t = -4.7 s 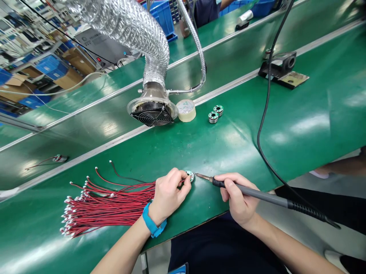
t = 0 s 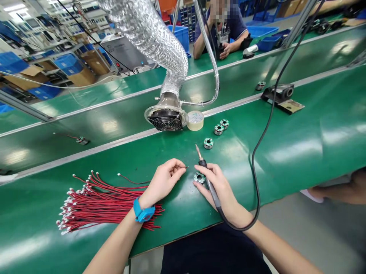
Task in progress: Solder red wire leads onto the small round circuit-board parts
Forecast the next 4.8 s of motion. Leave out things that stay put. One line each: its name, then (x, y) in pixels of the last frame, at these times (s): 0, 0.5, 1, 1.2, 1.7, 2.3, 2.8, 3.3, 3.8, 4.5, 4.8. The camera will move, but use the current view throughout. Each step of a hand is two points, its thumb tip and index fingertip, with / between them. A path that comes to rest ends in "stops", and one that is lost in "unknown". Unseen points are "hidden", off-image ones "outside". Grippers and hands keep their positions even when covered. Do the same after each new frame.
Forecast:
grey soldering iron: (210, 185) (210, 189) (253, 206) (250, 206) (248, 207) (246, 200) (208, 154) (211, 159) (212, 162) (206, 172) (205, 172)
round circuit-board part: (199, 179) (196, 181) (197, 178) (197, 177) (199, 177) (200, 178) (204, 179) (169, 165) (141, 157) (90, 141) (90, 141)
round circuit-board part: (209, 142) (209, 142) (209, 142) (209, 142) (209, 142) (209, 142) (206, 147) (203, 151) (205, 152) (197, 163) (196, 165)
red wire lead with white plug: (136, 182) (149, 179) (155, 175) (157, 174) (159, 173) (159, 175) (151, 178) (117, 174) (92, 130) (73, 139) (73, 139)
left hand: (185, 169)/(184, 171) (195, 179)/(193, 185) (194, 180)/(193, 186) (194, 180)/(193, 185) (194, 180)/(194, 185) (194, 180)/(193, 185) (194, 178)/(191, 185) (170, 172)/(169, 168) (132, 131)/(134, 126) (153, 172)/(151, 177) (156, 161)/(155, 162)
right hand: (198, 182)/(195, 166) (196, 187)/(194, 168) (225, 190)/(218, 191) (225, 189)/(217, 191) (223, 189)/(215, 191) (223, 179)/(218, 171) (205, 148)/(199, 138) (205, 154)/(198, 142) (202, 156)/(198, 143) (195, 167)/(191, 153) (196, 169)/(189, 155)

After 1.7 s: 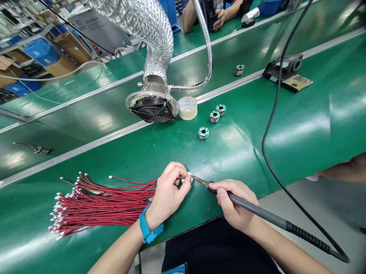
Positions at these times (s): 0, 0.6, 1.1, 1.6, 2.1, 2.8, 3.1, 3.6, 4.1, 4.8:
grey soldering iron: (249, 206) (246, 197) (203, 146) (207, 151) (207, 155) (201, 166) (200, 167) (200, 172) (200, 171) (208, 185)
round circuit-board part: (189, 178) (194, 182) (204, 186) (151, 165) (110, 160) (24, 149) stops
round circuit-board part: (204, 133) (204, 133) (201, 138) (198, 143) (200, 144) (192, 156) (191, 158) (192, 162) (191, 163) (189, 174)
red wire lead with white plug: (134, 183) (134, 186) (119, 193) (88, 184) (68, 128) (8, 146) stops
red wire lead with white plug: hidden hidden hidden hidden hidden hidden hidden hidden (92, 185) (129, 184)
left hand: (188, 176)/(188, 182) (188, 176)/(188, 182) (188, 175)/(185, 182) (162, 168)/(161, 164) (117, 125)/(118, 120) (142, 171)/(141, 177) (144, 159)/(144, 160) (132, 183)/(135, 185) (144, 162)/(146, 165) (187, 171)/(186, 178)
right hand: (220, 186)/(211, 189) (220, 174)/(214, 166) (200, 139)/(192, 128) (199, 147)/(191, 133) (196, 148)/(191, 135) (188, 162)/(183, 146) (190, 163)/(181, 149) (189, 167)/(181, 154) (188, 168)/(182, 153) (194, 179)/(186, 162)

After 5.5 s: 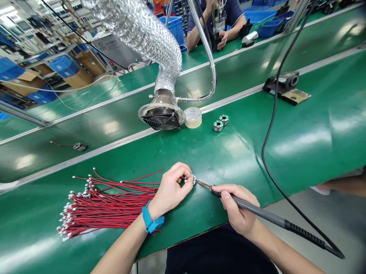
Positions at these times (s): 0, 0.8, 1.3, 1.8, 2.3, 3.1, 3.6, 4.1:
grey soldering iron: (250, 208) (253, 206) (248, 208) (252, 205) (228, 149) (237, 104) (238, 118) (239, 141)
round circuit-board part: (193, 180) (194, 180) (193, 179) (195, 178) (192, 176) (107, 114) (61, 142) (61, 142)
round circuit-board part: (218, 93) (218, 93) (218, 93) (218, 93) (218, 93) (218, 93) (198, 131) (183, 163)
red wire lead with white plug: (142, 183) (144, 182) (145, 181) (147, 180) (145, 180) (76, 161) (39, 152) (39, 152)
left hand: (192, 178)/(191, 183) (192, 178)/(191, 182) (191, 178)/(191, 183) (191, 178)/(190, 182) (195, 181)/(193, 176) (120, 127)/(118, 123) (133, 132)/(130, 128) (178, 170)/(173, 165)
right hand: (225, 190)/(214, 191) (225, 188)/(215, 187) (223, 190)/(213, 190) (225, 186)/(216, 183) (220, 142)/(215, 131) (230, 96)/(228, 91) unknown

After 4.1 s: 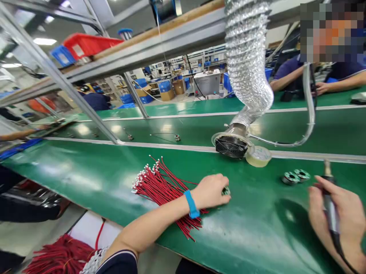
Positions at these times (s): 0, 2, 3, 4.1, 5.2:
grey soldering iron: (331, 209) (265, 232) (268, 230) outside outside
round circuit-board part: (226, 191) (259, 210) (264, 212) stops
left hand: (230, 195)/(226, 187) (219, 160)/(218, 162) (247, 205)/(241, 209) (246, 210)/(243, 215) (245, 209)/(242, 214)
right hand: (306, 190)/(309, 177) (251, 218)/(250, 198) (246, 218)/(249, 196) (290, 250)/(274, 240) (290, 239)/(272, 233)

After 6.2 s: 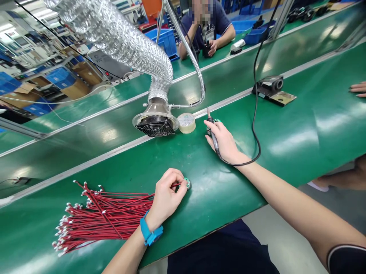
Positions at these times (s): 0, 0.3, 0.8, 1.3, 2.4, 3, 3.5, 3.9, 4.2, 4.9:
grey soldering iron: (213, 137) (213, 140) (215, 144) (215, 142) (209, 176) (210, 178) (207, 183) (248, 201) (252, 206) (254, 207)
round circuit-board part: (187, 183) (185, 182) hidden hidden (82, 157) stops
round circuit-board part: (209, 134) (209, 135) (208, 136) (208, 136) (199, 169) (198, 172) (195, 177) stops
red wire lead with white plug: (130, 193) (130, 192) hidden hidden (72, 173) stops
red wire lead with white plug: hidden hidden hidden hidden (144, 176) (130, 187) (130, 185) (136, 184) stops
left hand: (186, 180)/(184, 187) (191, 187)/(186, 176) (134, 145)/(137, 144) (119, 144)/(122, 137) (141, 179)/(145, 181) (190, 172)/(189, 175) (191, 175)/(191, 180) (195, 177)/(195, 182) stops
right hand: (210, 136)/(205, 122) (209, 138)/(203, 126) (205, 141)/(203, 127) (206, 141)/(203, 126) (198, 173)/(192, 158) (201, 177)/(190, 160) (195, 182)/(190, 163) (225, 184)/(217, 180) (227, 189)/(217, 189) (228, 188)/(218, 188)

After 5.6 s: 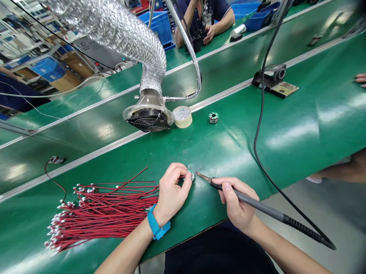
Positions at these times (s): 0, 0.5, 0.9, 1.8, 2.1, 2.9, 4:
grey soldering iron: (250, 202) (245, 190) (217, 119) (213, 128) (214, 130) (211, 130) (200, 175)
round circuit-board part: (191, 176) (191, 176) (190, 178) (188, 171) (185, 178) (105, 140) (78, 148)
round circuit-board part: (213, 117) (213, 117) (212, 117) (208, 125) (208, 126) (205, 127) (189, 167)
red wire lead with white plug: (129, 182) (128, 183) (124, 184) (133, 173) (127, 175) hidden (66, 166)
left hand: (191, 173)/(190, 181) (191, 173)/(191, 180) (190, 174)/(190, 182) (186, 170)/(184, 173) (197, 194)/(193, 179) (111, 142)/(105, 138) (174, 172)/(176, 174)
right hand: (224, 184)/(213, 183) (219, 171)/(210, 167) (211, 118)/(210, 103) (205, 125)/(201, 113) (203, 126)/(201, 115) (200, 128)/(200, 115) (188, 171)/(181, 155)

